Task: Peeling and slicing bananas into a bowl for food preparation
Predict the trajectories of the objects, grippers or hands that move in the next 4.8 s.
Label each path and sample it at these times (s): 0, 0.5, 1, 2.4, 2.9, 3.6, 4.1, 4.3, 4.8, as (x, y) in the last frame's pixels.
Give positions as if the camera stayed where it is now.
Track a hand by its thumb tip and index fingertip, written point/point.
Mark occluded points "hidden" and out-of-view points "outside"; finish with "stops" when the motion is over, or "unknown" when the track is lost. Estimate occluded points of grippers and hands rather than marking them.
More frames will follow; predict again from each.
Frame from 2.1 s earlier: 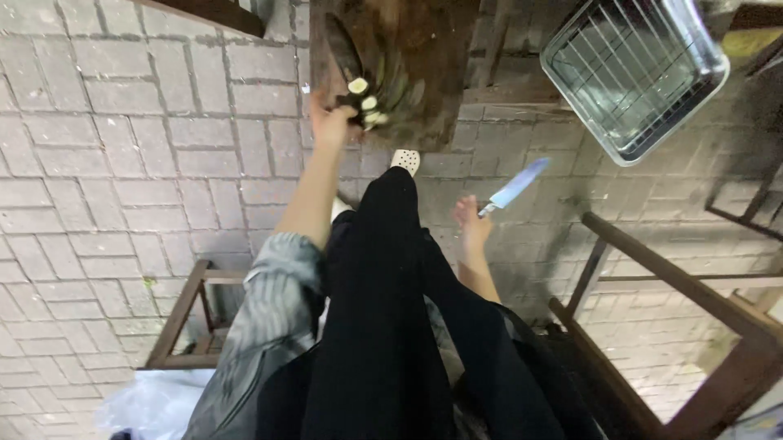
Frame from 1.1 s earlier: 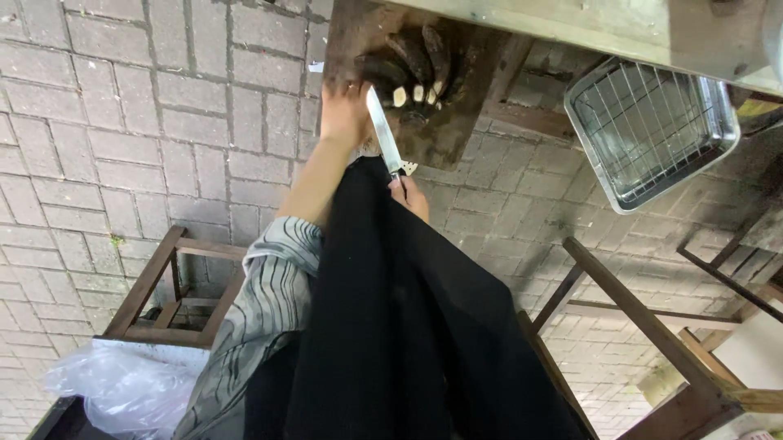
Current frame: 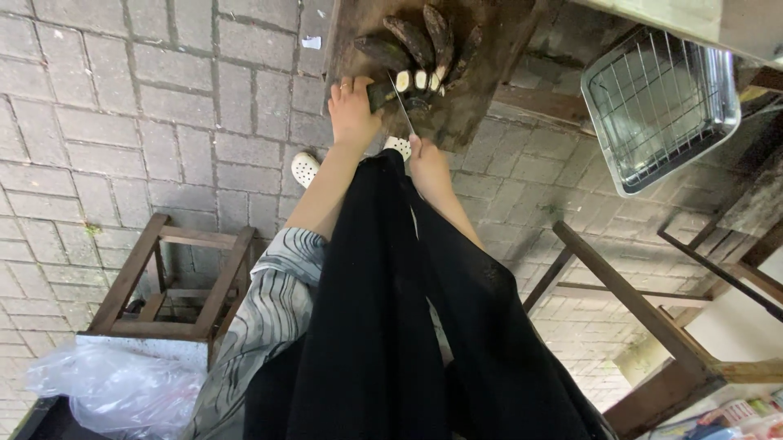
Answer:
kitchen knife: (404, 110) (399, 109) (405, 119) (431, 144) (416, 146) (401, 172) (427, 97) (387, 65) (377, 60)
single dark green banana: (374, 95) (370, 99) (335, 67) (385, 156) (379, 158) (373, 151) (336, 176) (338, 160) (348, 126)
left hand: (381, 111)/(368, 83) (383, 116)/(364, 88) (360, 85)/(322, 50) (377, 153)/(374, 139) (367, 136)/(374, 137) (362, 125)/(382, 134) (325, 170)/(335, 164) (331, 151)/(339, 146) (347, 121)/(337, 113)
right hand: (413, 136)/(415, 155) (407, 132)/(410, 148) (409, 135)/(411, 147) (432, 187)/(425, 161) (425, 190)/(415, 175) (406, 184)/(396, 170) (444, 98)/(443, 90) (400, 94)/(416, 64) (391, 90)/(408, 49)

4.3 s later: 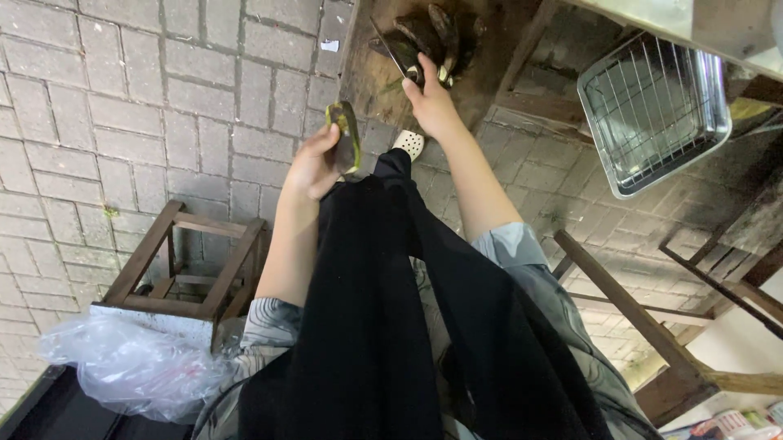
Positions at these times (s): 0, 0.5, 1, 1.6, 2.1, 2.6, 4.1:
kitchen knife: (394, 54) (386, 49) (384, 116) (345, 132) (362, 110) (361, 106) hidden
single dark green banana: (345, 138) (356, 110) (363, 103) (360, 98) (355, 110) (362, 126) (355, 115)
left hand: (339, 129)/(347, 126) (355, 105)/(346, 98) (360, 88)/(366, 89) (336, 71)/(362, 81) (368, 126)/(351, 90) (380, 145)/(353, 106) (349, 111)/(344, 90)
right hand: (405, 80)/(421, 55) (397, 76)/(414, 41) (397, 145)/(399, 108) (388, 174)/(389, 127) (394, 169)/(393, 125) (390, 173)/(393, 125) (391, 100)/(399, 69)

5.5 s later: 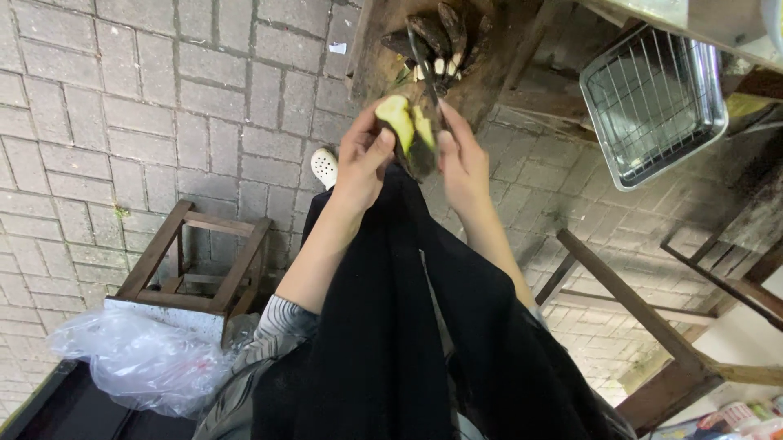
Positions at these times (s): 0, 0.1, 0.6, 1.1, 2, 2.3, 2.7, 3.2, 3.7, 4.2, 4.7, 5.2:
kitchen knife: (425, 73) (449, 70) (386, 105) (385, 111) (370, 108) (375, 108) (399, 90) (399, 99) (398, 115) (378, 124) (383, 112) (394, 101)
single dark green banana: (399, 127) (387, 111) (398, 114) (383, 104) (366, 106) (366, 109) (385, 108) (385, 112) (382, 113) (379, 113) (384, 119) (383, 120)
left hand: (390, 127)/(389, 94) (378, 109)/(380, 79) (392, 119)/(389, 91) (380, 111)/(367, 89) (355, 107)/(348, 86) (359, 103)/(351, 88) (377, 97)/(370, 80) (377, 98)/(373, 85) (372, 98)/(376, 85) (368, 106)/(370, 82) (371, 113)/(362, 84) (368, 112)/(370, 89)
right hand: (446, 129)/(440, 100) (461, 133)/(449, 103) (416, 153)/(424, 106) (417, 160)/(424, 113) (398, 161)/(405, 117) (402, 155)/(405, 121) (426, 148)/(415, 134) (422, 150)/(417, 128) (413, 160)/(410, 133) (407, 172)/(411, 130) (414, 164)/(421, 124) (423, 156)/(414, 132)

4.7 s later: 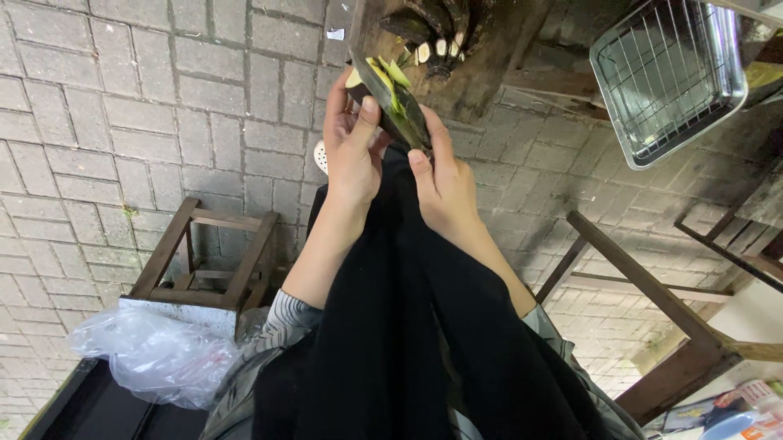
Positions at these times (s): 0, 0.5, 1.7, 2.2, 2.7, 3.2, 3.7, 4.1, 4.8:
kitchen knife: (383, 98) (394, 85) (416, 106) (402, 83) (423, 77) (403, 103) (421, 94) (436, 81) (432, 102)
single dark green banana: (384, 105) (383, 106) (400, 110) (401, 109) (397, 103) (394, 101) (401, 98) (403, 102) (397, 107)
left hand: (371, 99)/(359, 69) (368, 99)/(369, 74) (389, 103)/(389, 74) (395, 114)/(386, 78) (378, 92)/(391, 80) (380, 87)/(384, 72) (389, 77)/(396, 66) (385, 77)/(405, 74) (371, 71)/(405, 74)
right hand: (417, 151)/(423, 108) (427, 142)/(416, 117) (428, 149)/(426, 107) (435, 144)/(437, 105) (449, 125)/(424, 135) (425, 155)/(428, 113) (433, 148)/(422, 122) (448, 142)/(438, 146) (440, 136)/(427, 119)

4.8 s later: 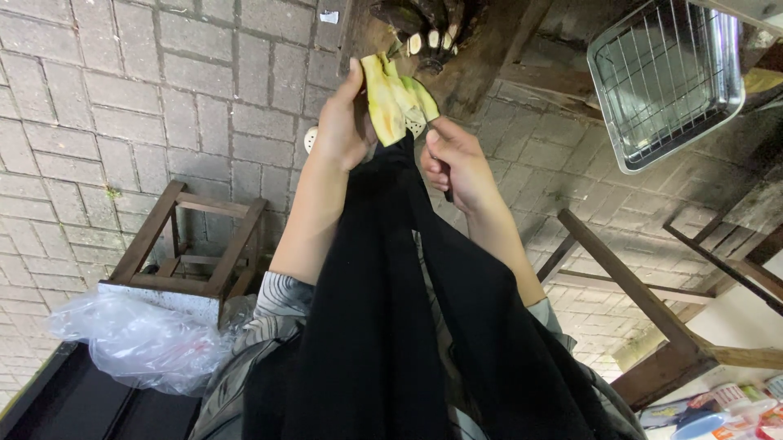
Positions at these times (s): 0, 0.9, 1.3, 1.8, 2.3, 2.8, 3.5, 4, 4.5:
kitchen knife: (420, 98) (455, 27) (375, 42) (387, 37) (356, 97) (384, 107) (507, 74) (418, 55) (387, 166)
single dark green banana: (383, 100) (315, 117) (343, 100) (347, 96) (376, 98) (390, 123) (425, 166) (380, 124) (374, 155)
strip of banana peel: (420, 100) (458, 55) (386, 56) stops
left hand: (356, 61)/(393, 65) (316, 93)/(326, 80) (319, 77)/(342, 67) (325, 79)/(346, 61) (363, 117)/(364, 78) (381, 136)/(379, 87) (394, 152)/(420, 102) (345, 103)/(351, 86) (347, 143)/(344, 115)
right hand: (426, 134)/(413, 115) (469, 85)/(464, 70) (390, 76)/(394, 56) (405, 89)/(408, 64) (387, 142)/(396, 90) (418, 169)/(419, 118) (529, 156)/(487, 110) (434, 74)/(426, 78) (431, 210)/(413, 132)

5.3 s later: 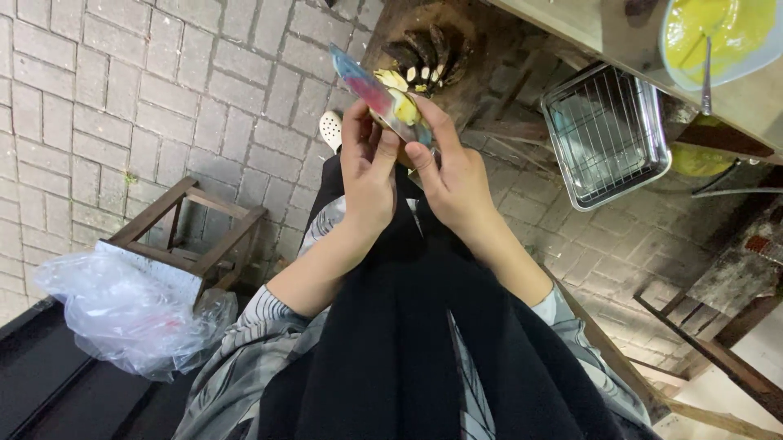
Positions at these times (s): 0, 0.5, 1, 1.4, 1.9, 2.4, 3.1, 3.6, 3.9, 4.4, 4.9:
kitchen knife: (373, 95) (421, 105) (427, 72) (416, 66) (395, 85) (403, 81) (415, 71) (401, 75) (417, 70) (391, 74) (409, 74)
single dark green banana: (399, 117) (407, 122) (402, 114) (401, 112) (384, 85) (393, 87) (383, 73) (381, 77) (381, 78) (387, 86) (383, 89)
left hand: (391, 130)/(377, 96) (391, 108)/(391, 82) (381, 91)/(392, 73) (380, 94)/(390, 78) (365, 76)/(363, 56) (367, 73)/(373, 55) (355, 62)/(360, 39) (352, 65)/(368, 48) (348, 61)/(376, 46) (355, 68)/(382, 62) (354, 76)/(369, 51)
right hand: (406, 140)/(411, 90) (433, 121)/(422, 93) (449, 92)/(417, 82) (437, 93)/(413, 90) (424, 124)/(415, 96) (434, 128)/(420, 97) (440, 113)/(426, 93) (433, 119)/(423, 92) (443, 111)/(426, 96) (423, 118)/(414, 89) (428, 113)/(415, 95)

